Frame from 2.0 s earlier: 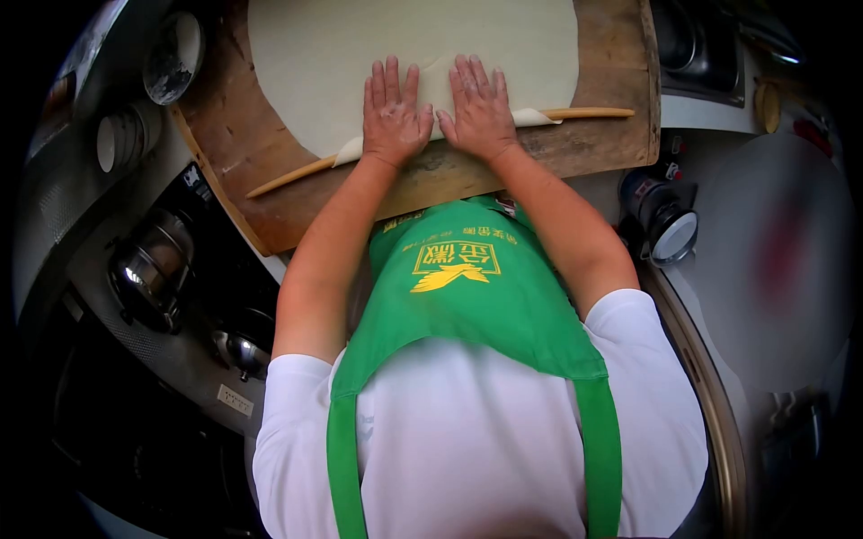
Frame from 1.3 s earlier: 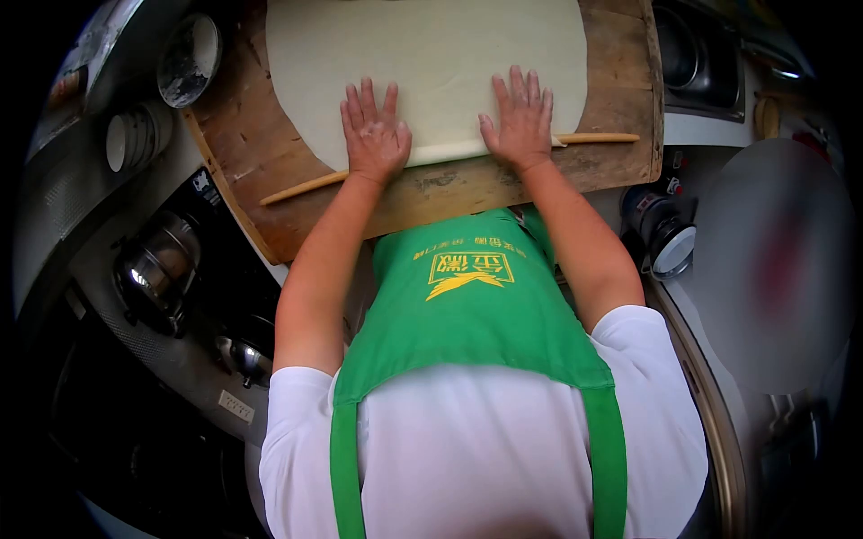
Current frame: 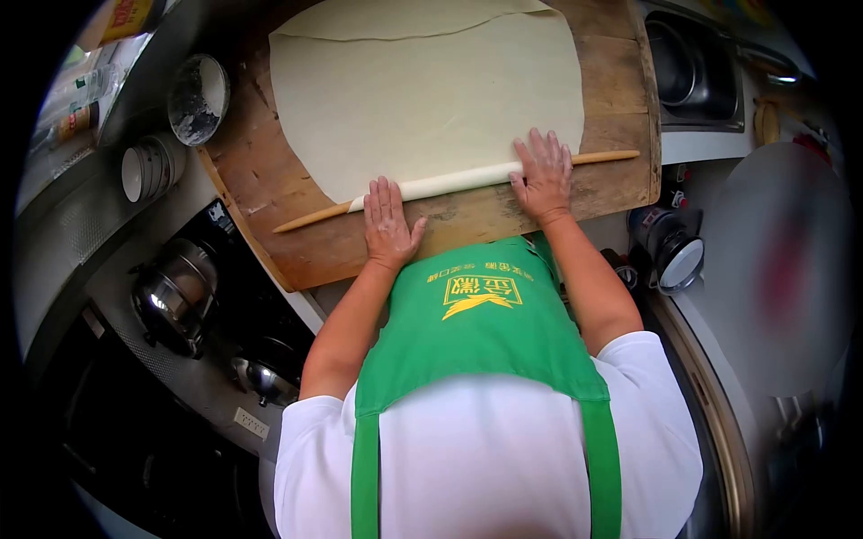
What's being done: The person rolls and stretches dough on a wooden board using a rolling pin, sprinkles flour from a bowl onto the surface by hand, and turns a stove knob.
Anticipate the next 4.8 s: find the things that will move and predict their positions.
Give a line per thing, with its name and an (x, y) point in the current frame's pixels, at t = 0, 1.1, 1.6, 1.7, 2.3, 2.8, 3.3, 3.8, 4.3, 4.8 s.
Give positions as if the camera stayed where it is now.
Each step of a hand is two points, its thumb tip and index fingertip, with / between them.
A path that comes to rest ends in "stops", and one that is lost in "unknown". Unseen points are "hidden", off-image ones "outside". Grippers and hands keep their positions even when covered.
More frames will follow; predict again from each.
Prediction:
long wooden rolling pin: (456, 182) (433, 142) (459, 214) (457, 197) (455, 162) (445, 156) (447, 161) (445, 162) (444, 163) (445, 143)
large pale dough sheet: (429, 97) (419, 74) (441, 135) (442, 128) (441, 114) (437, 110) (431, 111) (421, 109) (434, 88) (435, 82)
left hand: (417, 213)/(385, 177) (359, 173)/(351, 153) (416, 245)/(397, 211) (408, 205)/(377, 170) (353, 159)/(308, 134) (362, 158)/(333, 122) (403, 177)/(385, 136) (405, 179)/(385, 138) (412, 187)/(391, 143) (366, 143)/(322, 117)

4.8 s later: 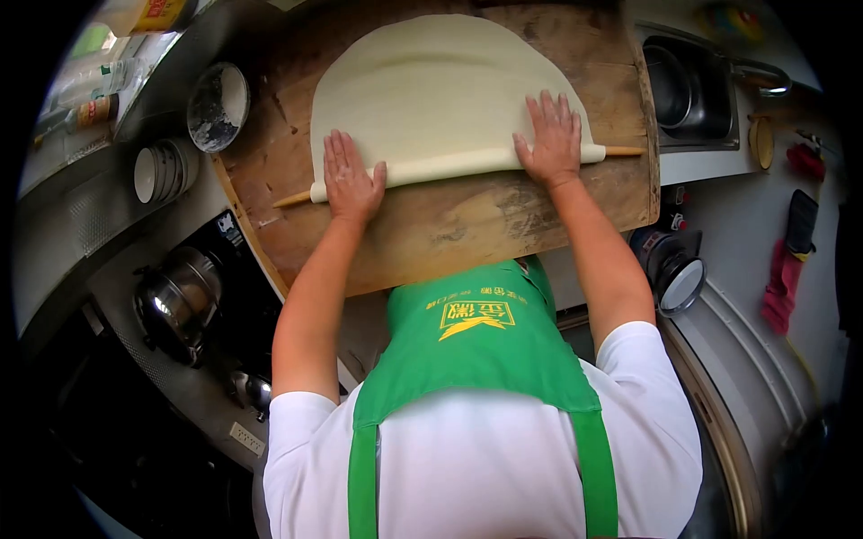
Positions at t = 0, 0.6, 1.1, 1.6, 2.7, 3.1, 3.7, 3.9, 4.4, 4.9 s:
long wooden rolling pin: (456, 164) (455, 166) (457, 154) (467, 211) (466, 202) (464, 199) (448, 134) (454, 165) (457, 175) (436, 146)
large pale dough sheet: (448, 105) (442, 104) (443, 100) (457, 144) (456, 141) (452, 141) (440, 109) (446, 123) (446, 130) (427, 117)
left hand: (380, 162)/(339, 134) (349, 169)/(309, 148) (348, 169)/(329, 140) (391, 238)/(382, 213) (388, 220)/(350, 187) (360, 213)/(321, 187) (408, 123)/(374, 85) (395, 171)/(358, 139) (346, 196)/(307, 171) (379, 172)/(365, 138)
right hand: (516, 135)/(530, 95) (555, 117)/(573, 89) (543, 134)/(563, 100) (531, 216)/(527, 191) (545, 184)/(560, 153) (566, 176)/(581, 148) (466, 109)/(479, 70) (499, 145)/(517, 111) (553, 156)/(576, 128) (545, 150)/(544, 122)

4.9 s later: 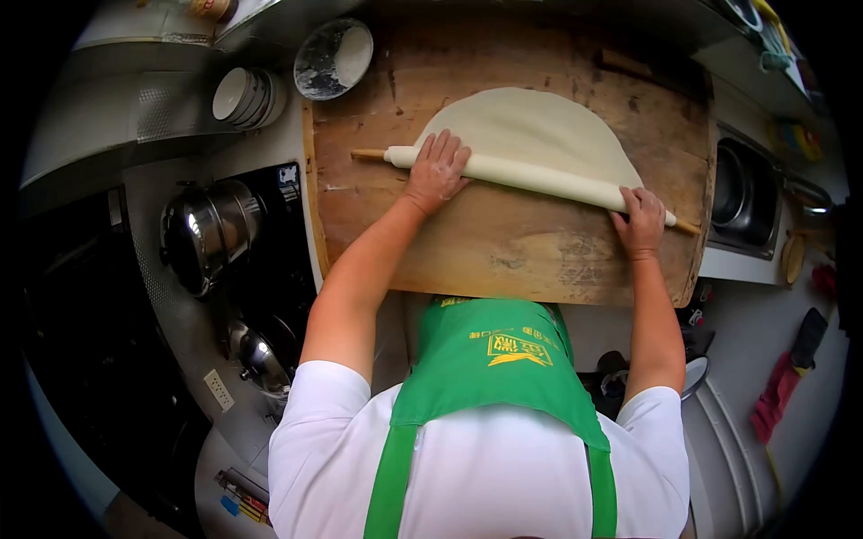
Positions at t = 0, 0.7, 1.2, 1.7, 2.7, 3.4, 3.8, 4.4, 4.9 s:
long wooden rolling pin: (529, 177) (414, 181) (503, 259) (499, 243) (497, 221) (496, 227) (495, 233) (490, 235) (486, 204)
large pale dough sheet: (529, 148) (397, 158) (495, 226) (490, 215) (493, 203) (491, 206) (494, 210) (484, 209) (482, 198)
left hand: (468, 181)/(469, 145) (343, 207)/(337, 193) (505, 277)/(501, 241) (469, 229)/(441, 188) (373, 186)/(349, 162) (465, 223)/(444, 179) (430, 230)/(403, 192) (386, 212)/(359, 183) (492, 173)/(469, 137)
right hand: (616, 213)/(625, 188) (481, 187)/(480, 164) (526, 271)/(532, 236) (551, 229)/(565, 195) (626, 183)/(644, 162) (541, 212)/(557, 179) (575, 225)/(591, 195) (617, 210)/(626, 184) (505, 175)/(516, 142)

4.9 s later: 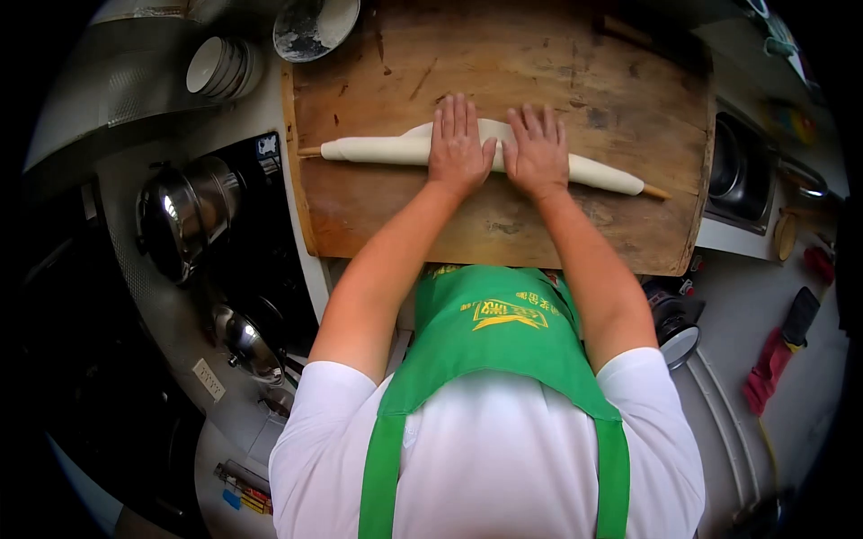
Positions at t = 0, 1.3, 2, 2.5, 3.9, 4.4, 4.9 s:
long wooden rolling pin: (485, 155) (499, 154) (511, 124) (503, 137) (496, 141) (513, 201) (510, 198)
large pale dough sheet: (481, 148) (495, 146) (511, 124) (502, 137) (496, 141) (513, 201) (509, 187)
left hand: (492, 122)/(467, 84) (357, 125)/(319, 106) (470, 138)/(466, 98) (429, 138)/(407, 96) (337, 143)/(337, 154) (476, 212)/(466, 171) (480, 189)/(466, 147)
right hand: (506, 125)/(518, 91) (619, 131)/(633, 110) (517, 129)/(535, 98) (565, 123)/(580, 92) (633, 142)/(636, 151) (548, 195)/(566, 165) (534, 191)/(547, 156)

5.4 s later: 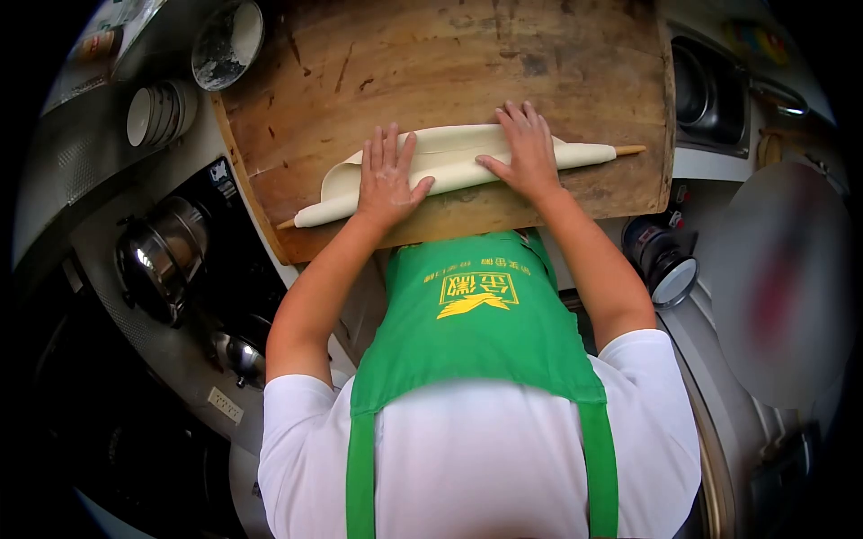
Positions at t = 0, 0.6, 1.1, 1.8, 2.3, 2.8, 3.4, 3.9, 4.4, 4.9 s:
long wooden rolling pin: (458, 174) (454, 175) (457, 177) (444, 109) (438, 93) (439, 99) (442, 128) (433, 117) (424, 116) (401, 125)
large pale dough sheet: (453, 163) (449, 159) (452, 155) (444, 109) (438, 94) (439, 99) (439, 124) (434, 118) (424, 116) (401, 125)
left hand: (427, 176)/(409, 134) (384, 96)/(354, 59) (411, 166)/(409, 131) (421, 94)/(404, 64) (404, 68)/(383, 41) (368, 82)/(339, 59) (342, 140)/(317, 117) (307, 142)/(281, 118) (277, 141)/(262, 129) (349, 296)/(346, 287)
right hand: (483, 156)/(500, 111) (476, 84)/(494, 41) (487, 148)/(496, 110) (436, 92)/(439, 62) (439, 61)/(447, 30) (489, 50)/(507, 25) (538, 92)/(546, 67) (559, 75)/(566, 51) (576, 70)/(590, 52) (485, 106)/(483, 79)

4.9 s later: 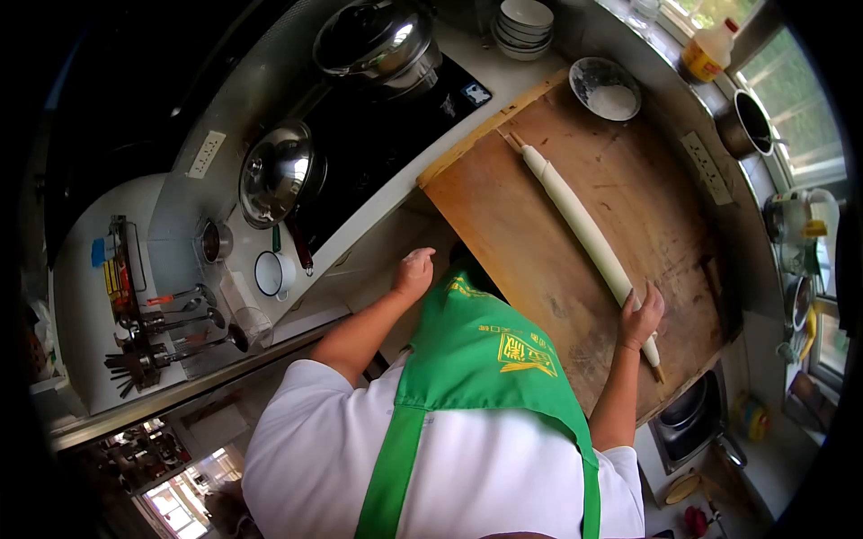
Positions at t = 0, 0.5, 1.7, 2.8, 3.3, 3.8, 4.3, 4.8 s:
long wooden rolling pin: (593, 244) (551, 201) hidden hidden hidden (570, 237) (591, 247) (574, 251)
large pale dough sheet: (593, 244) (549, 196) hidden hidden hidden (570, 237) (591, 247) (574, 251)
black stove knob: (446, 106) (446, 106) (387, 151) (397, 149) (408, 145) (444, 110) stops
left hand: (427, 257)/(432, 251) (375, 361)/(373, 361) (402, 369)/(406, 374) (393, 357)/(402, 363) (364, 341)/(381, 343) (374, 323)/(371, 320) (379, 267)/(384, 272) (531, 248)/(559, 219)
right hand: (636, 291)/(651, 282) (392, 167)/(416, 164) (388, 162)/(390, 143) (390, 160)/(388, 144) (399, 152)/(397, 138) (546, 216)/(553, 199) (593, 273)/(610, 254) (576, 307)/(595, 289)

